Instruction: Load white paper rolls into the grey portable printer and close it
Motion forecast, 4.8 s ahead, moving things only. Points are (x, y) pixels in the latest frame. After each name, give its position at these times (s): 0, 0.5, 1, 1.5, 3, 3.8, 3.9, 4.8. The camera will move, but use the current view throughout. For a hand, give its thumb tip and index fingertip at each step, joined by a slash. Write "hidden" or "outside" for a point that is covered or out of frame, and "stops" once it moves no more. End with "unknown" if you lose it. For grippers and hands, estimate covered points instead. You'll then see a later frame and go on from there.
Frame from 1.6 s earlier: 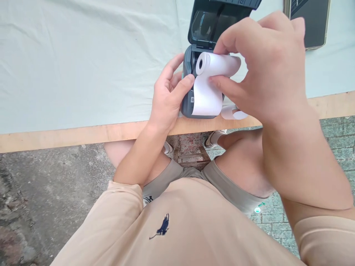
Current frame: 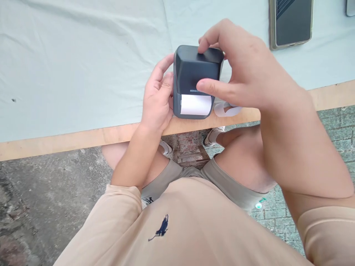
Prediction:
grey portable printer: (196, 81) (197, 75) (195, 78) (197, 75) (194, 71) (196, 74) (197, 73) (197, 81)
white paper roll with small core: (196, 104) (201, 76) (198, 82) hidden (276, 64) stops
white paper roll with wide black core: (229, 109) (229, 109) (229, 109) (229, 109) (199, 80) (198, 79) (198, 78) (196, 106)
left hand: (174, 70)/(176, 57) (175, 67)/(174, 55) (186, 85)/(180, 58) (183, 82)/(177, 59) (180, 82)/(179, 60) (184, 97)/(178, 58) (187, 101)/(176, 58) (182, 103)/(176, 58)
right hand: (204, 88)/(196, 60) (230, 43)/(229, 58) (214, 78)/(195, 70) unknown

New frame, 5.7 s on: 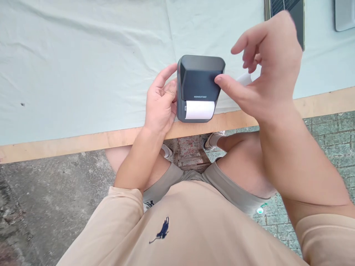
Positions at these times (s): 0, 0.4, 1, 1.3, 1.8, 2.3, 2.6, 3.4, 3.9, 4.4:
grey portable printer: (199, 87) (199, 81) (199, 86) (195, 80) (194, 79) (193, 78) (193, 78) (193, 79) (193, 79) (192, 74)
white paper roll with small core: (245, 79) (245, 79) (245, 79) (245, 79) (245, 79) (245, 79) (245, 79) (274, 62) (262, 66) (198, 86)
white paper roll with wide black core: (200, 110) (200, 83) (203, 91) (236, 68) (251, 101) (310, 62) stops
left hand: (174, 78)/(177, 66) (174, 77)/(176, 65) (186, 97)/(181, 67) (180, 87)/(173, 64) (181, 81)/(171, 64) (182, 82)/(171, 63) (180, 82)/(170, 63) (178, 81)/(171, 62) (179, 82)/(172, 63) (180, 79)/(172, 61)
right hand: (211, 82)/(222, 60) (240, 47)/(240, 73) (210, 88)/(205, 93) (226, 87)/(219, 73) (243, 110)/(245, 97) (285, 81)/(313, 51) (274, 88)/(288, 64) (251, 73)/(268, 58) (261, 51)/(249, 47) (203, 97)/(198, 84)

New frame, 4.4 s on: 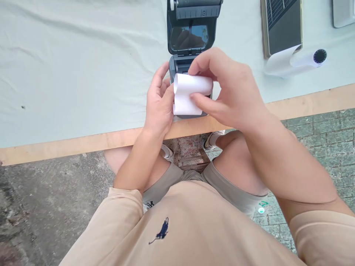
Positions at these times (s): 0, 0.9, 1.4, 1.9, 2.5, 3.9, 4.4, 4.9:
grey portable printer: (189, 74) (190, 81) (192, 81) (191, 80) (193, 80) (194, 83) stops
white paper roll with small core: (193, 86) (198, 74) (197, 78) (195, 79) (195, 81) (194, 80) (195, 83) (196, 100)
left hand: (175, 80)/(169, 62) (177, 88)/(173, 64) (178, 83)/(176, 63) (176, 83)/(171, 64) (177, 88)/(172, 64) (177, 97)/(174, 65) (184, 117)/(173, 64) (183, 113)/(171, 65)
right hand: (199, 97)/(193, 84) (209, 83)/(193, 65) (206, 89)/(206, 65) (203, 88)/(210, 89) (205, 83)/(210, 70) (194, 90)/(192, 77) (202, 103)/(204, 103) (259, 25)/(212, 24)

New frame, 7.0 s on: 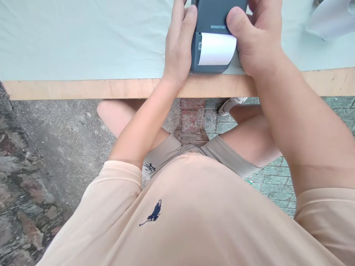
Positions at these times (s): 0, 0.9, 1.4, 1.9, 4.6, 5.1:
grey portable printer: (215, 31) (214, 34) (217, 20) outside outside outside
white paper roll with small core: (216, 50) (216, 51) (215, 53) (234, 19) outside outside
white paper roll with wide black core: (338, 18) (338, 18) (338, 18) (338, 18) (338, 18) outside
left hand: (190, 1)/outside (171, 10)/outside outside outside outside outside

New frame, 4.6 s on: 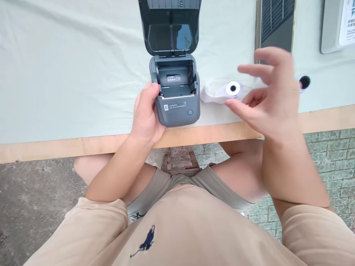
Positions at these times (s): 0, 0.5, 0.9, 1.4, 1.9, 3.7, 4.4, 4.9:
grey portable printer: (175, 83) (175, 83) (175, 85) (175, 88) (180, 90) (178, 87) (183, 90) (180, 89)
white paper roll with wide black core: (303, 83) (296, 72) (196, 139) (175, 91) (180, 95) (178, 87) (194, 97) (256, 64)
right hand: (229, 100)/(252, 58) (284, 88)/(293, 58) (191, 147)/(174, 138) (174, 98)/(183, 99) (219, 45)/outside (202, 74)/(206, 78) (201, 99)/(190, 94) (249, 82)/(260, 54)

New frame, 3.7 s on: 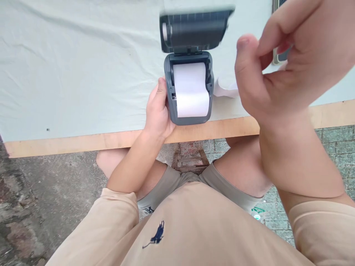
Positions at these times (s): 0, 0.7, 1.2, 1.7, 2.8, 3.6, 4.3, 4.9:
grey portable printer: (189, 81) (195, 83) (191, 83) (192, 83) (197, 86) (195, 92) (198, 86) (201, 88)
white paper roll with small core: (227, 87) (227, 87) (227, 87) (252, 76) (200, 90) (198, 116) (204, 89) (206, 94)
white paper roll with wide black core: (190, 80) (206, 86) (273, 48) stops
left hand: (158, 70)/(180, 77) (177, 79)/(187, 80) (164, 72)/(184, 78) (167, 70)/(184, 77) (195, 107)/(188, 79) (167, 71)/(185, 77) (185, 96)/(190, 76) (187, 92)/(194, 80)
right hand: (214, 63)/(218, 68) (213, 91)/(201, 87) (265, 70)/(278, 38) (238, 91)/(245, 75) (226, 45)/outside (196, 96)/(195, 59) (208, 87)/(200, 81) (214, 98)/(209, 97)

